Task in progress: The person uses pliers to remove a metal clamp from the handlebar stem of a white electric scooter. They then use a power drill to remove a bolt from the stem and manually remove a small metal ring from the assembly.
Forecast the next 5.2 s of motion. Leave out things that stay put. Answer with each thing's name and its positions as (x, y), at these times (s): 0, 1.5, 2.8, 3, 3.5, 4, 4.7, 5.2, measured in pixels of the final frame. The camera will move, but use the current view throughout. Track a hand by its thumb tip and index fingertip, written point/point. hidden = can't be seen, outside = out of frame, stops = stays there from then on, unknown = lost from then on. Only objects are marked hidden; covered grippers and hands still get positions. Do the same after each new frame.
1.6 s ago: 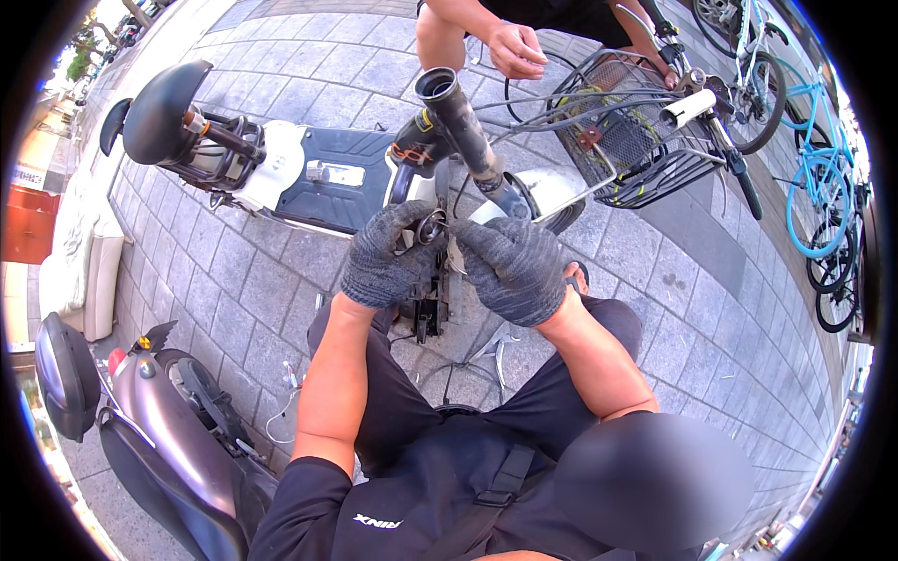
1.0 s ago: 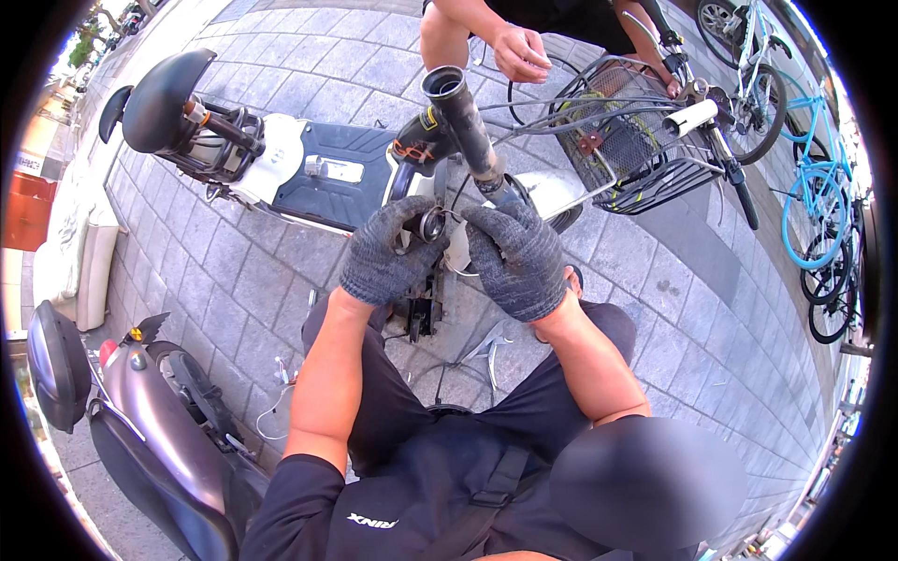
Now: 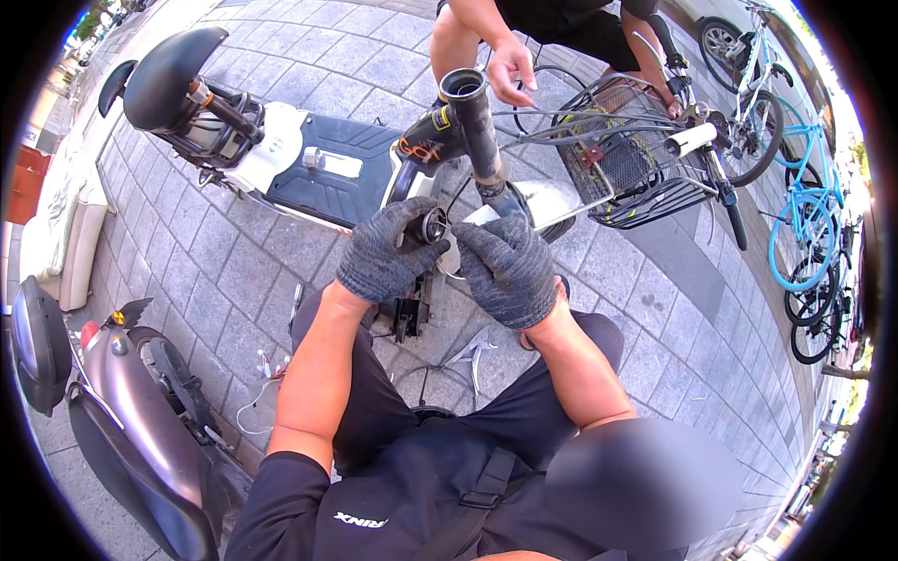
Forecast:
left hand: (439, 247)/(432, 202) (437, 266)/(428, 214) (430, 262)/(420, 208) (434, 264)/(423, 208) (428, 255)/(413, 200) (421, 248)/(413, 202) (426, 251)/(418, 204) (437, 261)/(428, 210)
right hand: (470, 252)/(461, 229) (475, 253)/(470, 232) (474, 250)/(471, 229) (473, 250)/(471, 230) (474, 249)/(474, 232) (476, 251)/(472, 235) (459, 267)/(457, 240) (460, 264)/(459, 232)

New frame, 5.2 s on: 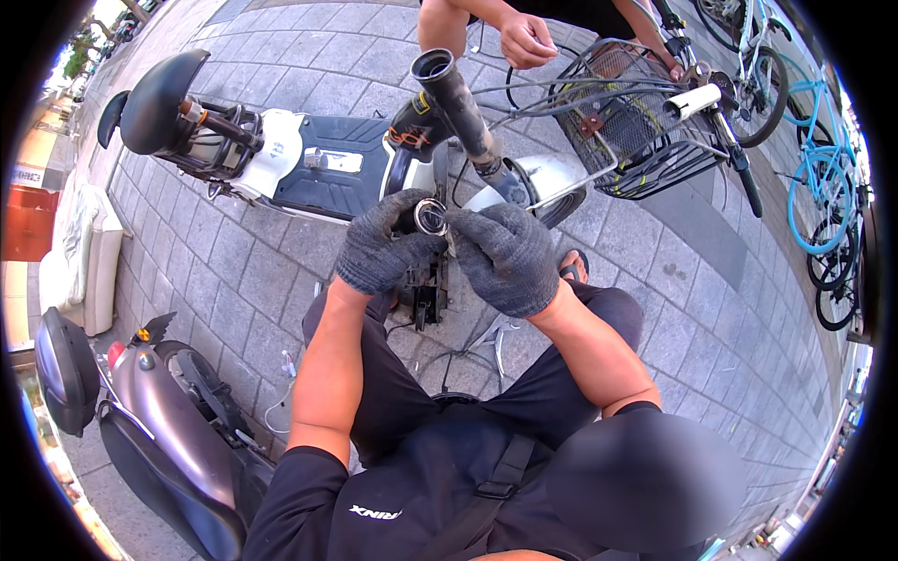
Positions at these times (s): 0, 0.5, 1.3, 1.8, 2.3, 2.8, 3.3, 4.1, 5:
left hand: (440, 246)/(427, 196) (443, 240)/(429, 193) (440, 240)/(427, 193) (441, 240)/(425, 195) (438, 244)/(425, 197) (430, 242)/(425, 198) (420, 235)/(421, 197) (414, 227)/(417, 196) (404, 230)/(418, 198)
right hand: (461, 248)/(455, 215) (469, 229)/(461, 207) (471, 244)/(455, 219) (476, 249)/(463, 226) (488, 223)/(482, 206) (478, 220)/(474, 206) (481, 223)/(474, 209) (471, 232)/(464, 217) (481, 219)/(474, 204)

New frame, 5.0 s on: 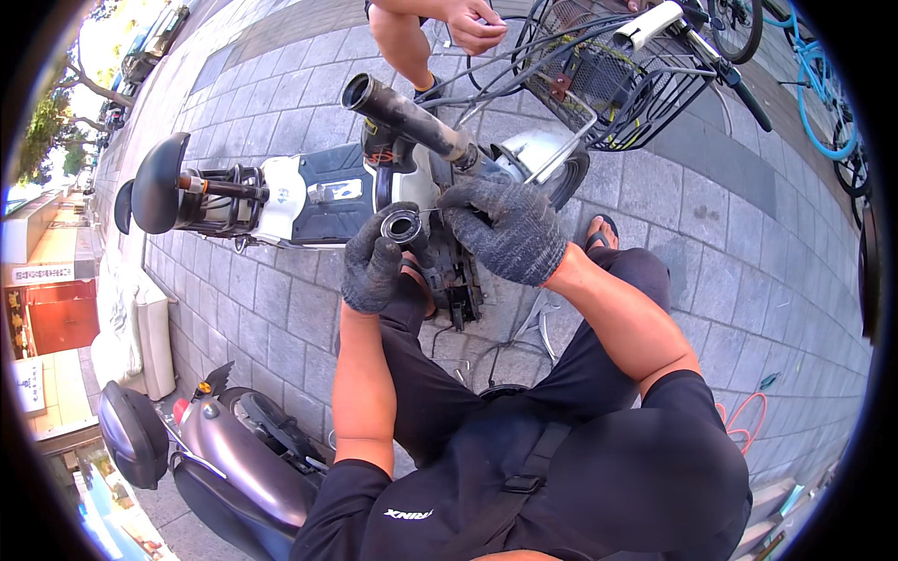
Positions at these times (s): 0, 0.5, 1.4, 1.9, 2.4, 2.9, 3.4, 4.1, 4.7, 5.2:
black cylindrical collar with metal ring: (401, 226) (400, 228) (416, 236) (423, 233) (427, 234) (433, 235) (429, 234) (426, 231) (421, 230) (419, 235)
thin metal pick: (429, 210) (429, 217) (426, 224) (433, 218) (438, 219) (438, 221) (444, 214) (442, 211) (445, 209) (455, 211)
left hand: (391, 245)/(407, 209) (383, 247)/(408, 210) (409, 249)/(417, 218) (429, 253)/(424, 214) (435, 256)/(427, 215) (443, 260)/(428, 216) (441, 258)/(423, 212) (438, 257)/(415, 212) (437, 256)/(410, 208) (429, 256)/(405, 213)
right hand: (459, 215)/(450, 203) (460, 224)/(449, 211) (449, 240)/(439, 221) (455, 225)/(447, 211) (455, 224)/(448, 212) (458, 225)/(450, 214) (467, 216)/(459, 206) (463, 216)/(455, 209) (467, 212)/(460, 207) (481, 205)/(471, 207)

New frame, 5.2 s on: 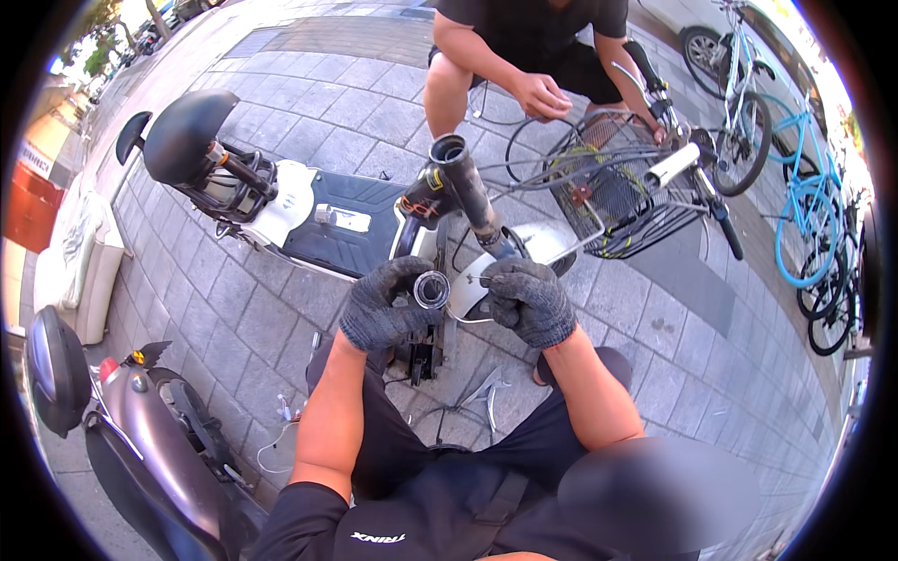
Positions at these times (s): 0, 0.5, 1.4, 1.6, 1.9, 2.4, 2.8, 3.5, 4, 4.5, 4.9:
black cylindrical collar with metal ring: (431, 290) (392, 263) (242, 286) (274, 326) hidden hidden hidden hidden (301, 366) stops
left hand: (435, 312)/(424, 266) (400, 283)/(387, 240) (226, 287)/(238, 283) (275, 329)/(272, 322) (317, 363)/(315, 361) (290, 364)/(296, 365) (280, 360)/(289, 356) (479, 260)/(463, 243) (494, 244)/(483, 242) (486, 252)/(488, 237) (491, 249)/(492, 238)
right hand: (499, 280)/(486, 279) (508, 267)/(499, 270) (507, 274)/(489, 273) (517, 305)/(505, 310) (507, 347)/(499, 345) (500, 379)/(502, 378) (498, 363)/(511, 358) (507, 252)/(513, 239) (503, 248)/(510, 234) (494, 242)/(506, 227) (508, 240)/(512, 228)

